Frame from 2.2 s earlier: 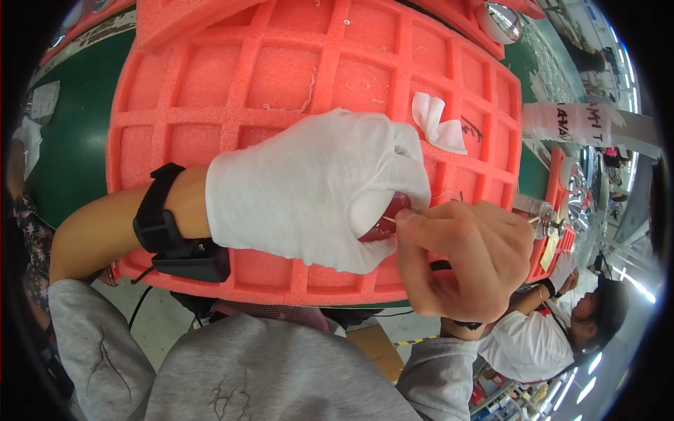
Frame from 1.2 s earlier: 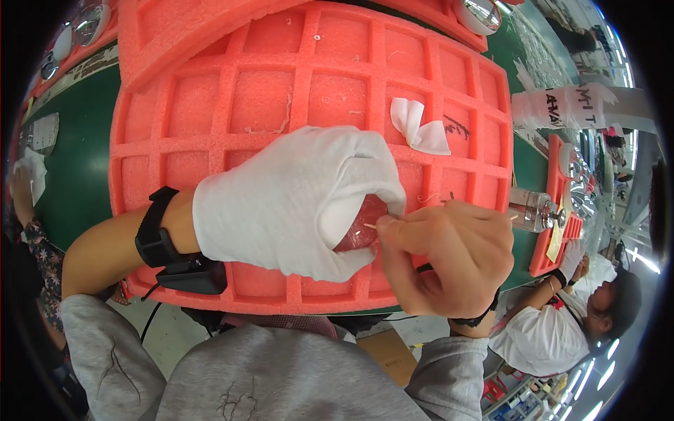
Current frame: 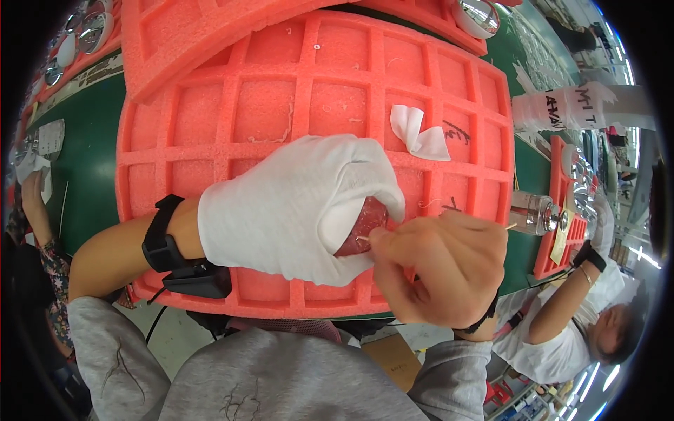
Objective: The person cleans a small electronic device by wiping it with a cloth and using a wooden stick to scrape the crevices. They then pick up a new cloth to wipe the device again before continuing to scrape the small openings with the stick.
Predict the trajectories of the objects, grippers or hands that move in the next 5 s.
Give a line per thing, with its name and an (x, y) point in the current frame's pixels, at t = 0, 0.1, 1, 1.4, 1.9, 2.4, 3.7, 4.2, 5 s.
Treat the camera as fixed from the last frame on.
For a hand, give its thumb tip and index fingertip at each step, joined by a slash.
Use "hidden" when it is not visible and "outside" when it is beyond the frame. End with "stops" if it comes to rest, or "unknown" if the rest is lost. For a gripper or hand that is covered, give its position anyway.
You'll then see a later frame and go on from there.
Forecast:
round white and chrome device: (353, 225) (355, 224) (363, 229) (342, 208) (344, 214) (345, 216) (327, 212) (350, 219) (351, 224)
thin wooden stick: (434, 233) (449, 211) (434, 238) (447, 177) (380, 212) (409, 133) (418, 201) (441, 178) (436, 182)
left hand: (352, 244)/(388, 209) (353, 247)/(389, 212) (352, 249)/(384, 215) (361, 257)/(381, 228) (362, 233)/(378, 205) (347, 199)/(347, 190) (325, 269)/(371, 194) (340, 254)/(378, 199) (339, 261)/(378, 203)
right hand: (401, 221)/(402, 235) (397, 229)/(398, 244) (392, 243)/(391, 234) (454, 185)/(456, 174) (423, 150)/(424, 117) (437, 132)/(440, 101) (431, 206)/(427, 206) (391, 223)/(406, 214) (391, 227)/(410, 221)

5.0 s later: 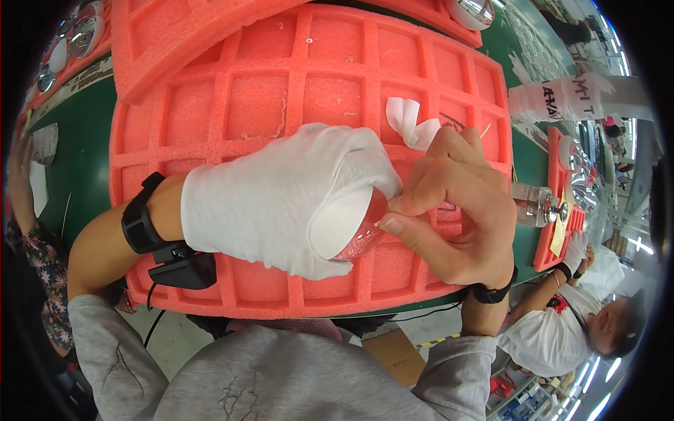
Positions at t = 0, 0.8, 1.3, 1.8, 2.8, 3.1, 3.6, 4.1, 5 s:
round white and chrome device: (349, 222) (349, 224) (349, 224) (351, 224) (353, 222) (353, 222) (354, 220) (354, 219) (345, 208)
thin wooden stick: (434, 177) (434, 181) (428, 184) (433, 183) (437, 178) (434, 182) (435, 184) (425, 137) hidden
small white cloth: (411, 124) (411, 124) (411, 124) (411, 124) (411, 124) (411, 124) (411, 124) (410, 122) (554, 186)
right hand: (389, 223)/(409, 218) (391, 229)/(411, 221) (389, 231)/(409, 224) (396, 219)/(416, 216) (403, 220)/(420, 217) (400, 228)/(417, 222) (398, 229)/(412, 227) (400, 154)/(410, 126) (578, 198)/(576, 197)

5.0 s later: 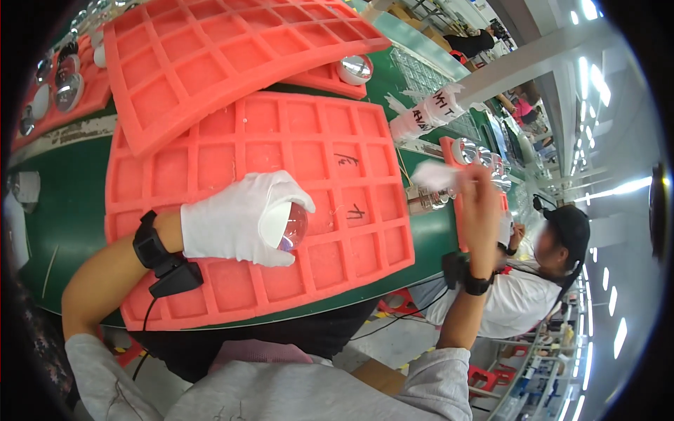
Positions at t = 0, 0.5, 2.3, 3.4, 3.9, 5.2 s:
round white and chrome device: (283, 225) (293, 226) (284, 223) (273, 228) (281, 225) (287, 241)
thin wooden stick: hidden hidden hidden (323, 284) (350, 245) (342, 199)
small white cloth: (435, 177) (455, 198) (317, 209) (298, 230) (312, 212) (307, 190)
left hand: (285, 259)/(304, 212) (292, 258)/(310, 208) (285, 256)/(299, 203) (279, 256)/(291, 234) (282, 263)/(321, 186) (284, 259)/(304, 229)
right hand: (459, 177)/(459, 178) (455, 202)/(457, 193) (331, 223)/(320, 193) (311, 282)/(290, 224) (341, 238)/(330, 189) (309, 234)/(320, 213)

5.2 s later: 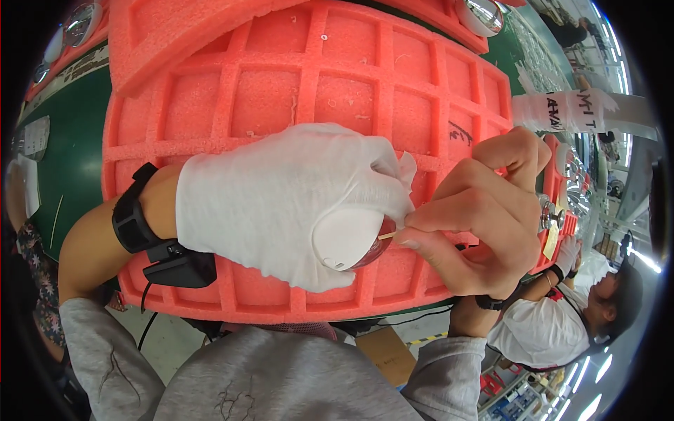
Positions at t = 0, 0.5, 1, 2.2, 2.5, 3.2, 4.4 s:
left hand: (342, 259)/(383, 227) (334, 266)/(372, 227) stops

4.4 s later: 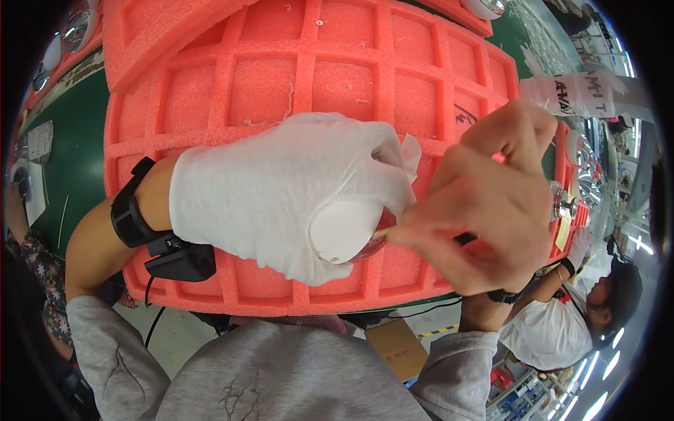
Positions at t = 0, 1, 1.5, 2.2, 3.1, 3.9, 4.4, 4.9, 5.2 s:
thin wooden stick: (459, 198) (459, 181) (461, 180) (449, 178) (461, 185) (457, 178) (454, 173) (446, 190) (448, 192)
right hand: (391, 236)/(424, 209) (394, 230)/(426, 205) (386, 237)/(419, 213) (381, 246)/(415, 220) (376, 250)/(411, 229) (381, 245)/(415, 225) (389, 232)/(421, 215) (390, 243)/(414, 231) (388, 250)/(416, 234)

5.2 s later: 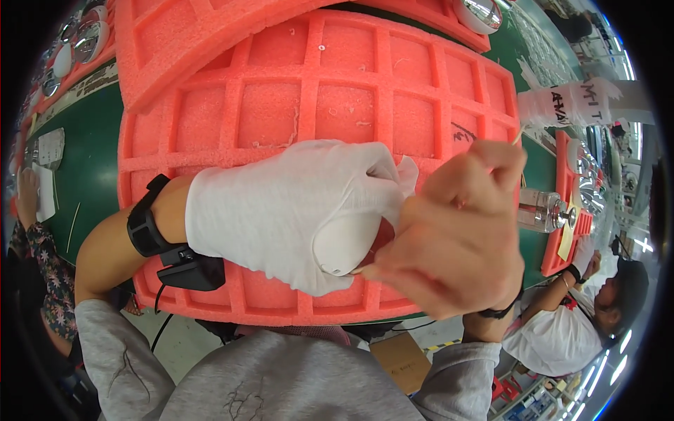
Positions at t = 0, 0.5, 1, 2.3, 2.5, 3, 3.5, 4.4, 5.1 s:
round white and chrome device: (352, 243) (354, 241) (358, 239) (348, 228) (344, 248) (351, 235) (355, 230) (371, 238) (375, 240)
thin wooden stick: (442, 208) (452, 214) (459, 209) (488, 196) (483, 173) (509, 197) (474, 224) (482, 310) (476, 326)
small white cloth: (408, 175) (405, 174) (407, 172) (419, 194) (420, 192) (408, 182) (413, 174) (417, 199) (404, 164)
left hand: (342, 271)/(374, 226) (344, 269)/(383, 231) (347, 267)/(385, 231) (359, 271)/(389, 238) (367, 251)/(388, 233) (344, 283)/(384, 222) (341, 272)/(382, 212) (353, 268)/(395, 225) (353, 264)/(394, 227)
right hand: (386, 263)/(411, 248) (377, 275)/(402, 256) (386, 262)/(406, 254) (431, 228)/(459, 200) (491, 188)/(506, 140) (516, 202)/(448, 215) (429, 218)/(397, 215) (390, 270)/(404, 245) (418, 257)/(419, 244)

